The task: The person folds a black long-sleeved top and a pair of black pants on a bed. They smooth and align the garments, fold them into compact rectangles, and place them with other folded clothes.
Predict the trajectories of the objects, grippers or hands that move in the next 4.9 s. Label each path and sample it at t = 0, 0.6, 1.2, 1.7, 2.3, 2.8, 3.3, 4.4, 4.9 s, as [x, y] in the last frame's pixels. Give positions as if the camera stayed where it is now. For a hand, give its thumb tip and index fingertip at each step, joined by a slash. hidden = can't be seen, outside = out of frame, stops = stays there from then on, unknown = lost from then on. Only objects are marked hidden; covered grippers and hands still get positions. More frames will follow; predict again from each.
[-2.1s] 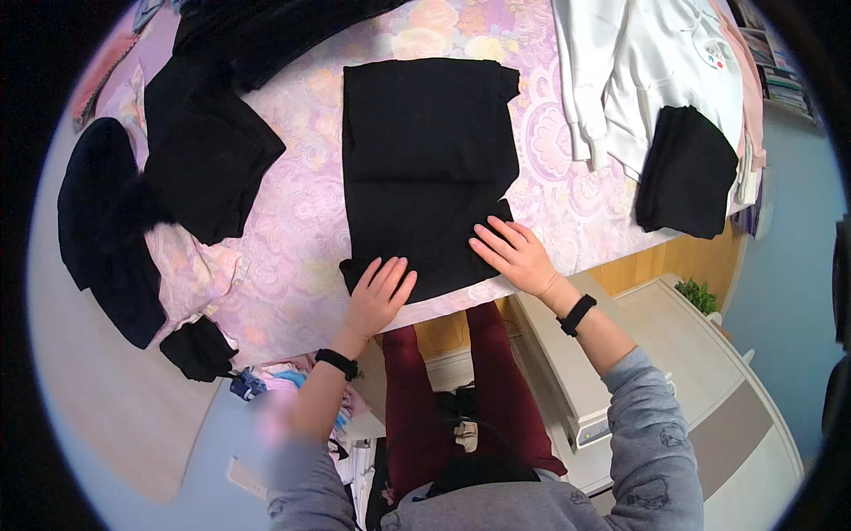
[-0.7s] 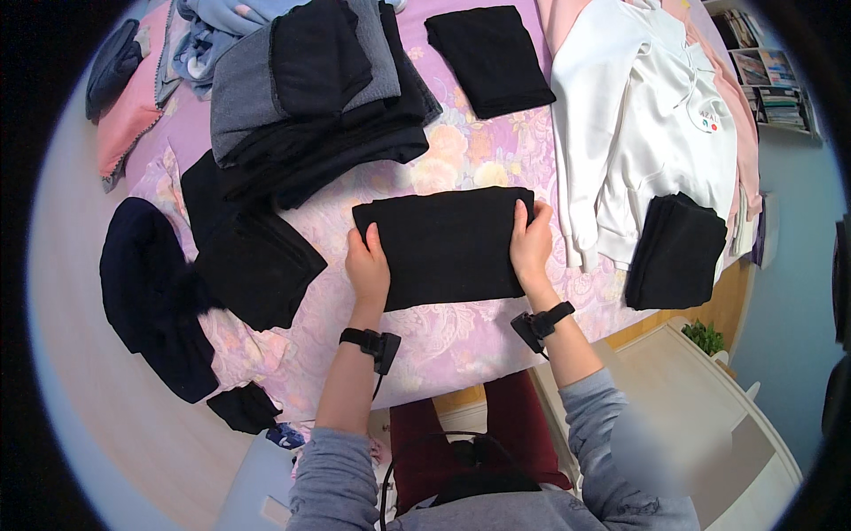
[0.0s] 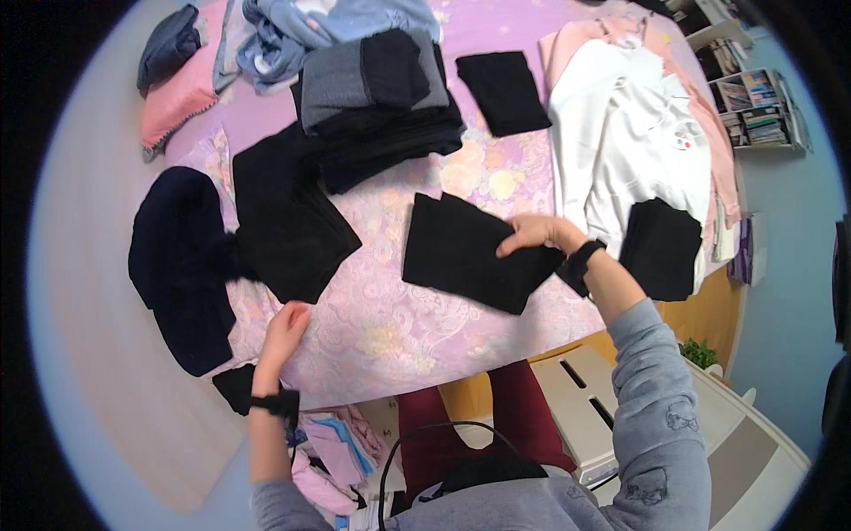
folded black pants: [476, 252] [530, 327] [570, 317] [558, 285] [502, 285] [526, 281] [517, 300] [402, 422] [413, 471]
left hand: [305, 314]/[304, 311] [263, 436]/[266, 434] [381, 478]/[385, 481] [423, 483]/[426, 482] [472, 477]/[479, 475] [450, 475]/[456, 473] [452, 474]/[462, 473] [420, 494]/[422, 487] [402, 503]/[408, 487]
right hand: [499, 258]/[493, 252] [556, 352]/[542, 346] [601, 335]/[586, 330] [583, 295]/[566, 300] [523, 296]/[507, 302] [547, 291]/[535, 297] [547, 320]/[529, 313] [406, 459]/[401, 438] [408, 495]/[408, 480]

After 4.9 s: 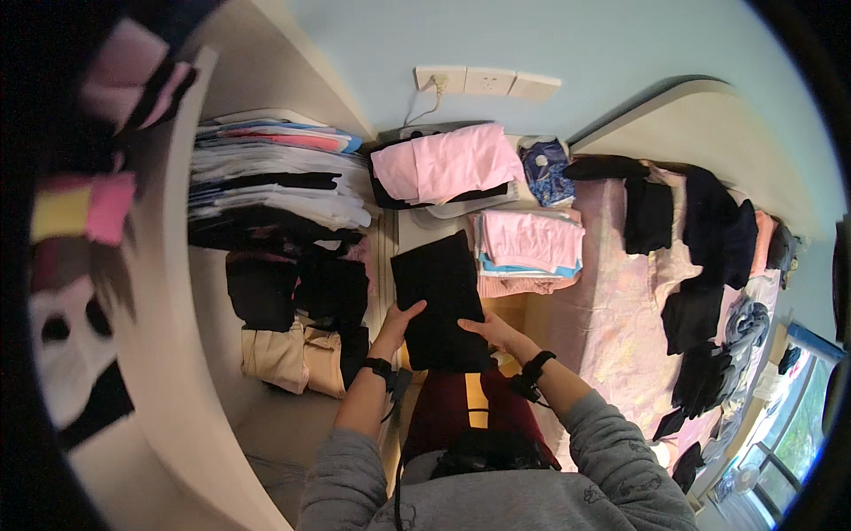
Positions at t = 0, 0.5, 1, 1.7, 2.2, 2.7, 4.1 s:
folded black pants: [440, 303] [425, 254] [429, 261] [428, 267] [423, 259] [426, 241] [426, 241]
left hand: [428, 299]/[413, 288] [414, 258]/[398, 247] [413, 187]/[394, 188] [450, 184]/[460, 159] [405, 230]/[394, 226] [401, 191]/[390, 178] [450, 145]/[451, 130]
right hand: [458, 321]/[455, 310] [445, 279]/[446, 270] [445, 282]/[452, 270] [441, 285]/[450, 270] [440, 286]/[444, 271] [444, 271]/[460, 257] [534, 429]/[538, 426]

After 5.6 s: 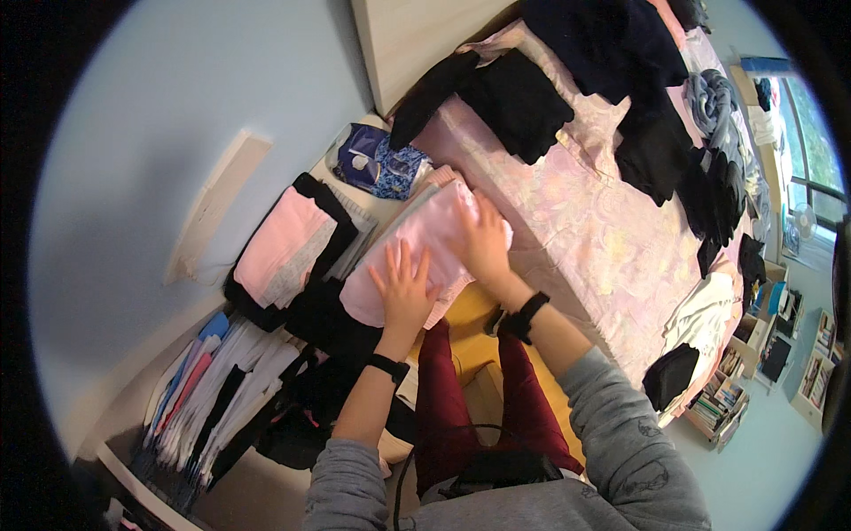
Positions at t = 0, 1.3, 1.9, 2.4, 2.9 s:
folded light pink garment: [425, 252] [398, 232] stops
left hand: [431, 280]/[414, 245] [328, 424]/[321, 424] [474, 471]/[465, 468] [459, 462]/[451, 461] [427, 466]/[419, 465]
right hand: [449, 239]/[455, 200] [624, 316]/[625, 309] [577, 204]/[571, 191] [486, 223]/[471, 204] [372, 380]/[344, 373]

